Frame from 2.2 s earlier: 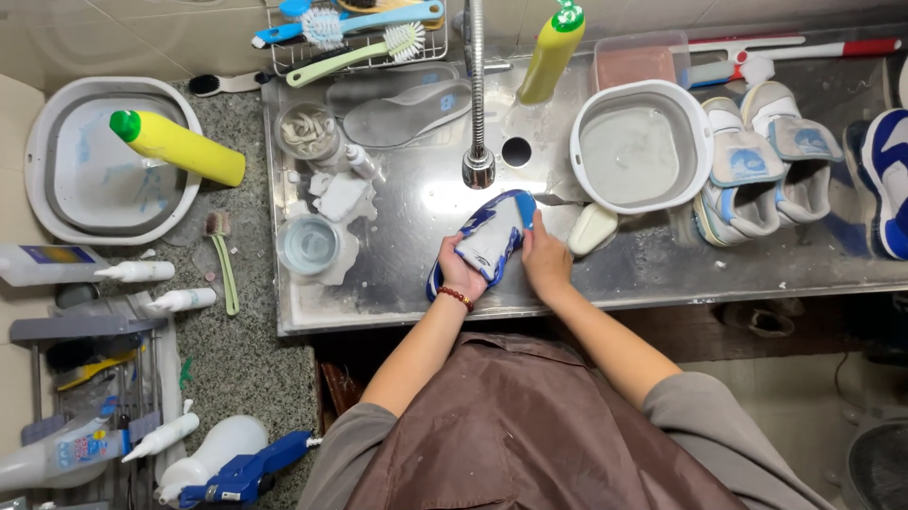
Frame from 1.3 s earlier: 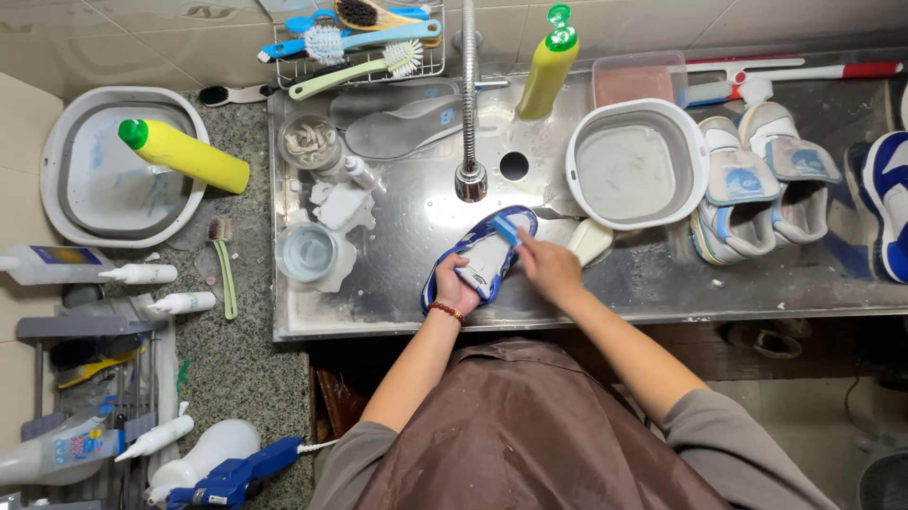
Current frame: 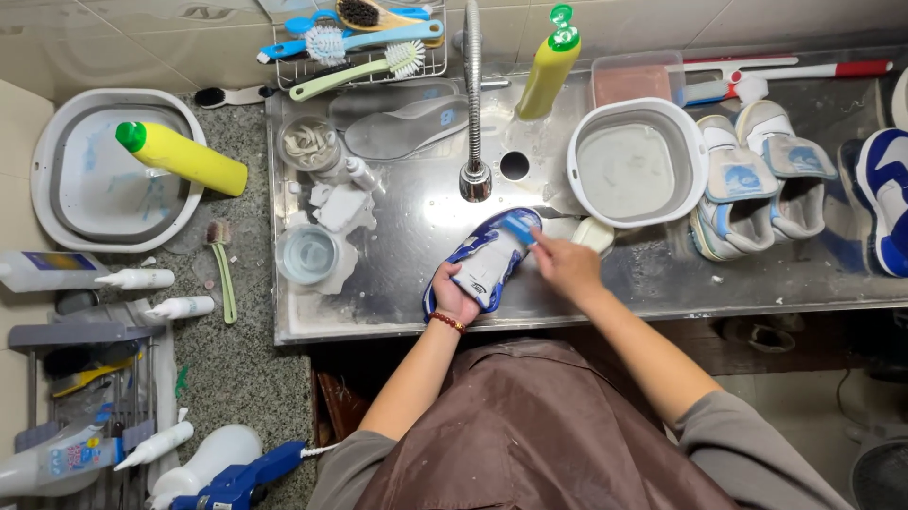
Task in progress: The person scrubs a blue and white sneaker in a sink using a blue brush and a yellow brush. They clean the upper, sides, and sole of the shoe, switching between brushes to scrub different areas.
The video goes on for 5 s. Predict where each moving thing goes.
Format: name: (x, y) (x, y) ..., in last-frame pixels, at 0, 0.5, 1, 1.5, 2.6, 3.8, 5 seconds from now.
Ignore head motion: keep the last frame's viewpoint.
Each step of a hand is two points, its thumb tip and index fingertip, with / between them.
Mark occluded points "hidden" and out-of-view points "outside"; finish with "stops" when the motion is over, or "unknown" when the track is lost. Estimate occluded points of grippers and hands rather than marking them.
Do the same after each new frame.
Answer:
blue and white sneaker: (485, 259) (479, 259) (472, 253) (471, 256) stops
blue brush with red handle: (525, 237) (527, 236) (511, 247) (511, 220) (506, 258) (535, 246) (509, 255)
left hand: (456, 263)/(482, 248) (441, 258)/(468, 243) (429, 250)/(463, 236) (424, 248)/(461, 233) (493, 288)/(489, 296) (487, 288)/(486, 295) (496, 292)/(491, 300)
right hand: (533, 245)/(532, 227) (530, 250)/(531, 229) (514, 258)/(518, 235) (507, 242)/(513, 221) (516, 267)/(519, 246) (535, 256)/(536, 235) (518, 271)/(518, 250)

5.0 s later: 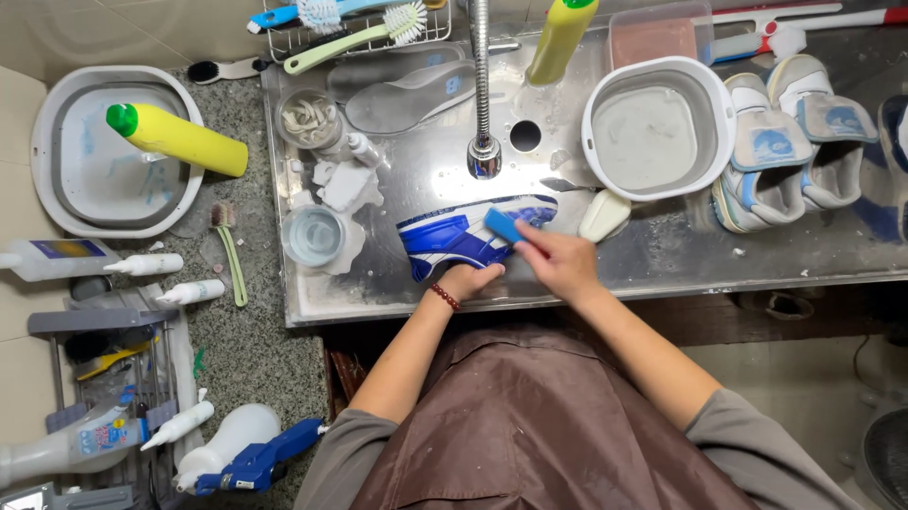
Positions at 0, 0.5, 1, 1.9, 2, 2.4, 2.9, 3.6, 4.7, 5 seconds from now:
blue and white sneaker: (468, 234) (468, 233) (455, 233) (456, 235) (457, 235) (462, 239) (463, 239) (463, 237) (414, 257) (412, 260)
blue brush with red handle: (512, 234) (502, 241) (547, 221) (659, 148) (628, 156) (514, 239) (518, 231) (500, 252) (473, 155) (473, 155)
left hand: (501, 271)/(496, 279) (500, 271)/(500, 270) (487, 265)/(484, 261) (476, 262)/(474, 253) (480, 266)/(477, 252) (476, 267)/(478, 271) (483, 270)/(485, 270) (477, 268)/(481, 272) (427, 282)/(432, 288) (428, 288)/(434, 292)
right hand: (522, 251)/(522, 229) (518, 253)/(517, 232) (564, 222)/(545, 222) (643, 154)/(658, 140) (618, 168)/(629, 155) (510, 249)/(509, 229) (512, 239)/(514, 221) (499, 263)/(500, 241) (517, 78)/(514, 79) outside

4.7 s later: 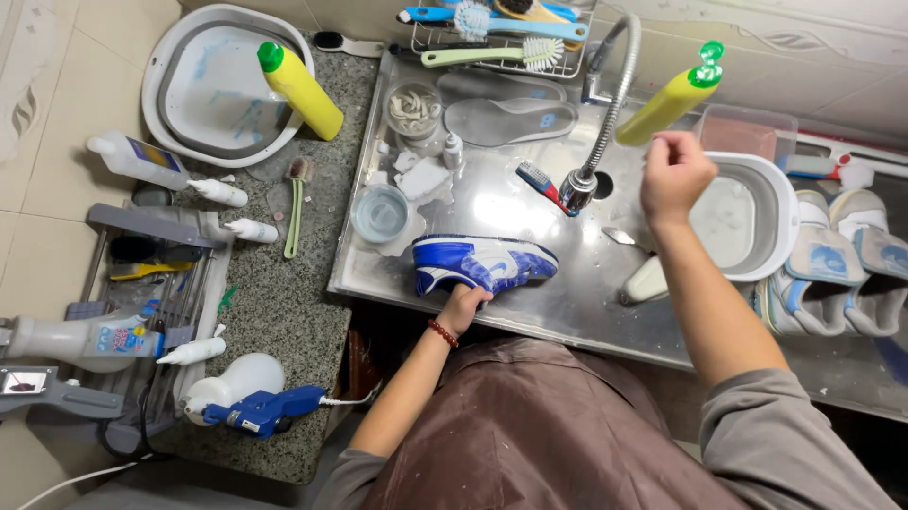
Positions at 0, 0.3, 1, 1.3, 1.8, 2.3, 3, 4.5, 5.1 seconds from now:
blue and white sneaker: (482, 264) (479, 266) (490, 258) (497, 261) (517, 258) (541, 262) (531, 265) (531, 271) (537, 267)
yellow wooden brush with dark bristles: (531, 10) (521, 8) (672, 11) (739, 222) (731, 220) (773, 226) (567, 274) (565, 272) (577, 276)
left hand: (487, 291)/(488, 298) (486, 297)/(488, 302) (487, 289)/(489, 296) (497, 291)/(493, 299) (525, 288)/(514, 302) (532, 282)/(537, 284) (547, 299)/(549, 294) (541, 306)/(539, 310) (534, 284)/(538, 291)
right hand: (660, 137)/(654, 137) (552, 16)/outside (661, 43)/outside (728, 237)/(739, 218) (723, 244)/(723, 217) (769, 243)/(785, 222) (572, 294)/(573, 270) (571, 291)/(569, 269) (578, 296)/(584, 271)

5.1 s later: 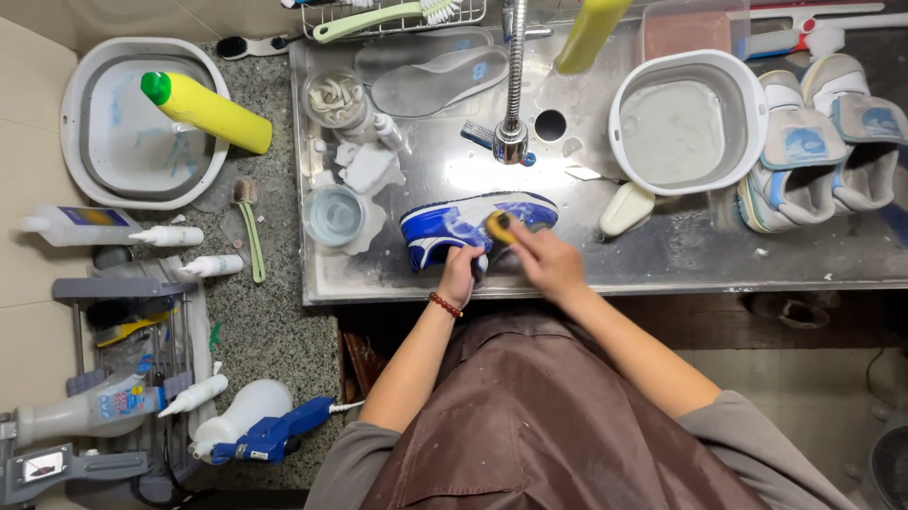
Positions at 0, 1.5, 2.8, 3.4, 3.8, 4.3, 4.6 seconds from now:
yellow wooden brush with dark bristles: (505, 229) (523, 207) (505, 227) (495, 225) (505, 245) (503, 258) (528, 242)
left hand: (477, 246)/(483, 252) (474, 245)/(480, 251) (492, 252)/(502, 247) stops
right hand: (514, 248)/(513, 222) (531, 219)/(527, 201) (516, 242)/(513, 219) (504, 241)/(505, 209) (516, 261)/(508, 227) (520, 260)/(503, 239) (530, 211)/(548, 226)

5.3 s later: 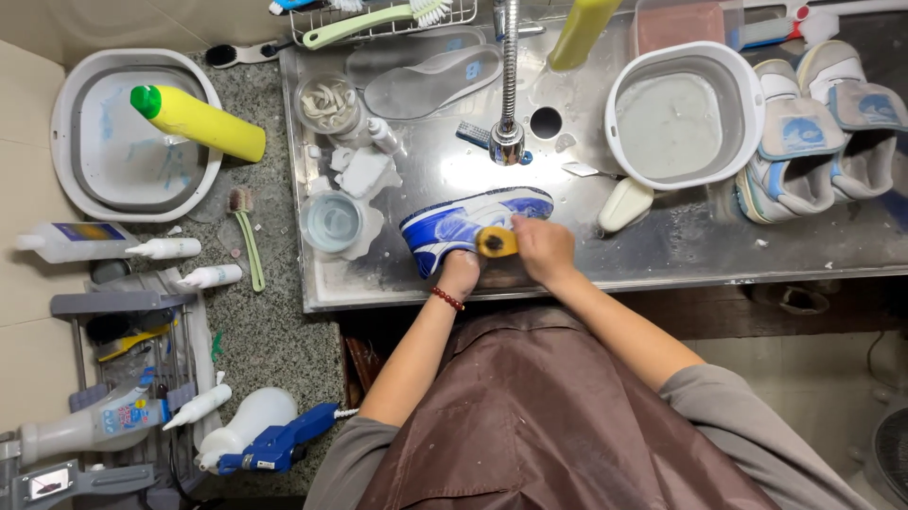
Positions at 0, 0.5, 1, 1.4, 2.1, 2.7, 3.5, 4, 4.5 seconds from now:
yellow wooden brush with dark bristles: (499, 242) (524, 215) (532, 203) (530, 207) (501, 227) (508, 216) (515, 208) (530, 193) (532, 203)
left hand: (482, 247)/(490, 240) (476, 241)/(484, 232) (478, 240)/(484, 228) (466, 224)/(480, 216) (463, 227)/(482, 213) (457, 224)/(483, 212) (454, 212)/(483, 206) (463, 217)/(488, 208) (456, 216)/(481, 203)
right hand: (518, 219)/(519, 235) (535, 214)/(538, 229) (536, 220)/(536, 197) (536, 227)/(534, 201) (517, 242)/(508, 223) (520, 233)/(514, 211) (523, 228)/(519, 201) (529, 210)/(537, 186) (526, 222)/(539, 201)

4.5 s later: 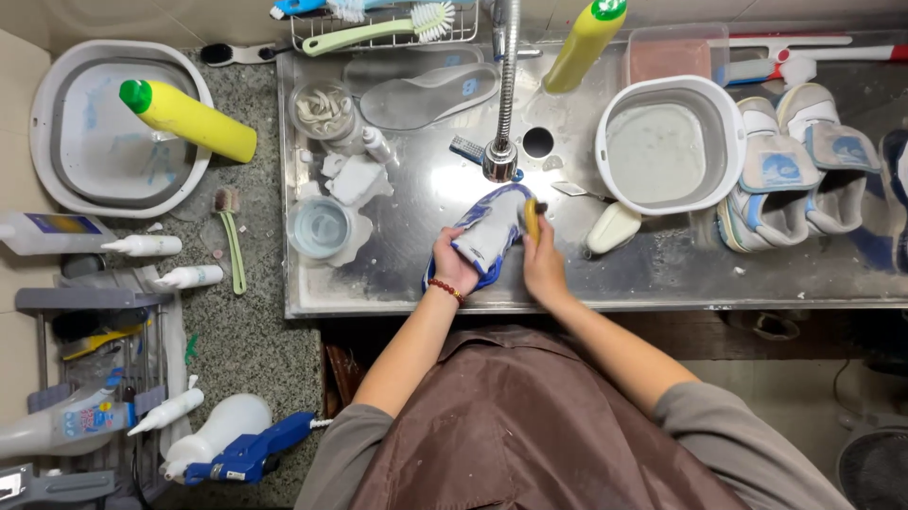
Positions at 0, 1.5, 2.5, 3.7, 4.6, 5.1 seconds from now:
yellow wooden brush with dark bristles: (533, 218) (531, 216) (507, 224) (631, 181) (685, 157) (483, 254)
left hand: (459, 227)/(483, 215) (475, 259)/(473, 246) (478, 257)/(480, 243) (467, 236)/(454, 238) (491, 228)/(481, 220) (471, 212)/(473, 221)
right hand: (527, 237)/(540, 217) (534, 235)/(536, 207) (515, 244)/(515, 216) (630, 201)/(639, 181) (685, 168)/(691, 156) (497, 272)/(495, 242)

